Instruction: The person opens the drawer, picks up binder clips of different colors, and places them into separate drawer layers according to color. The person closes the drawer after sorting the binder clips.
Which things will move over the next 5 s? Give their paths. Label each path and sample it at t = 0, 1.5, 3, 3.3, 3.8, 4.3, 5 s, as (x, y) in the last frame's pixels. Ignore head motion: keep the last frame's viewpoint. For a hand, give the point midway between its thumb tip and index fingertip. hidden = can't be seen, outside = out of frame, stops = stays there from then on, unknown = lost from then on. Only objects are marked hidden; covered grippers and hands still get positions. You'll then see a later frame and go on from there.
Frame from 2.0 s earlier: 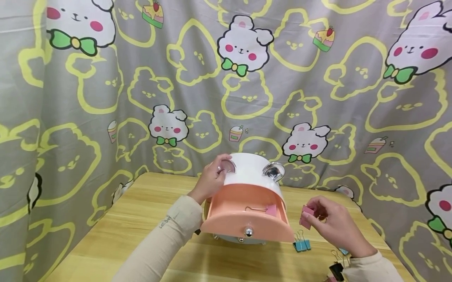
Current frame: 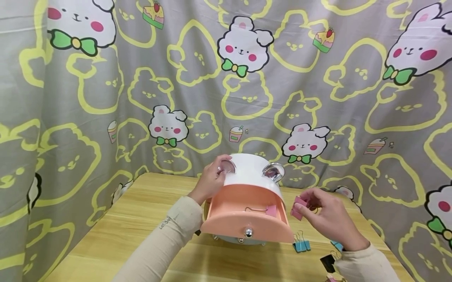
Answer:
large pink binder clip: (299, 208) (280, 203) (264, 207) (264, 207) (266, 205) (259, 208) (259, 208)
right hand: (299, 206) (280, 203) (266, 205) (266, 204) (270, 202) (273, 201) (293, 205)

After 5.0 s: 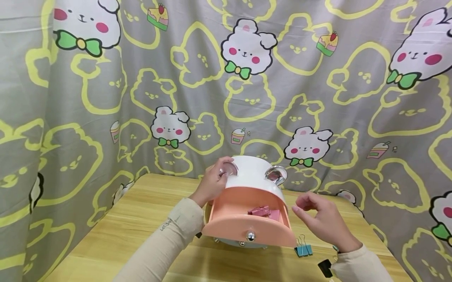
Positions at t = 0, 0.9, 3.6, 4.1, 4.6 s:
right hand: (296, 209) (317, 230) unknown

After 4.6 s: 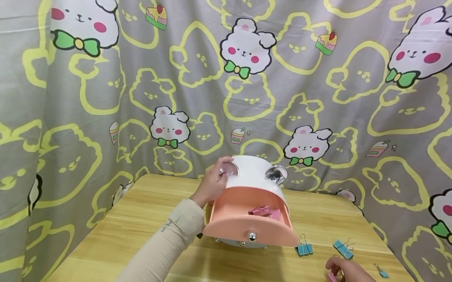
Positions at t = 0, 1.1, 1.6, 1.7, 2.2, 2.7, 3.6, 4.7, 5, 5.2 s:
small pink binder clip: (332, 277) (326, 268) (326, 263) (326, 261) (326, 257) (325, 252) (320, 238) (313, 224) (310, 221) (308, 219)
right hand: (327, 276) (324, 272) (325, 267) (325, 266) (326, 264) (322, 256) (318, 242) (311, 228) (309, 225) (307, 224)

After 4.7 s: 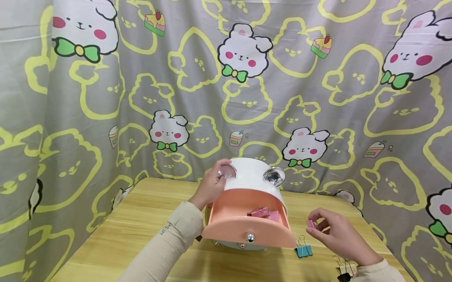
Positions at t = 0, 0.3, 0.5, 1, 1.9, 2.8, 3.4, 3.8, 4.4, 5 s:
small pink binder clip: (311, 225) (308, 221) (306, 220) (302, 215) (296, 211) (288, 207) (283, 207) (278, 208) (274, 208) hidden
right hand: (308, 228) (306, 225) (305, 224) (301, 219) (295, 216) (286, 213) (281, 212) (276, 213) stops

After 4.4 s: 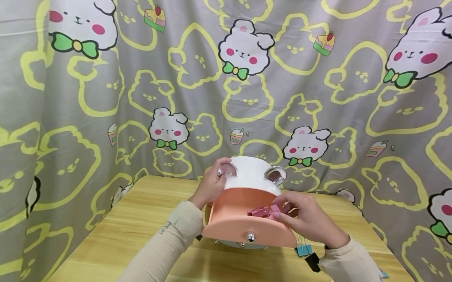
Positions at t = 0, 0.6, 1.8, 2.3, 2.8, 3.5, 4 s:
right hand: (274, 214) (275, 214) (289, 216) (293, 218) (300, 221) (311, 226) (321, 228)

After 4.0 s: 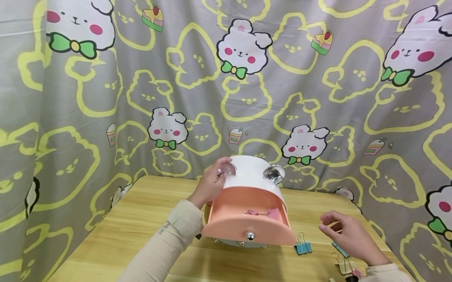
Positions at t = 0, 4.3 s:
right hand: (320, 226) (358, 271)

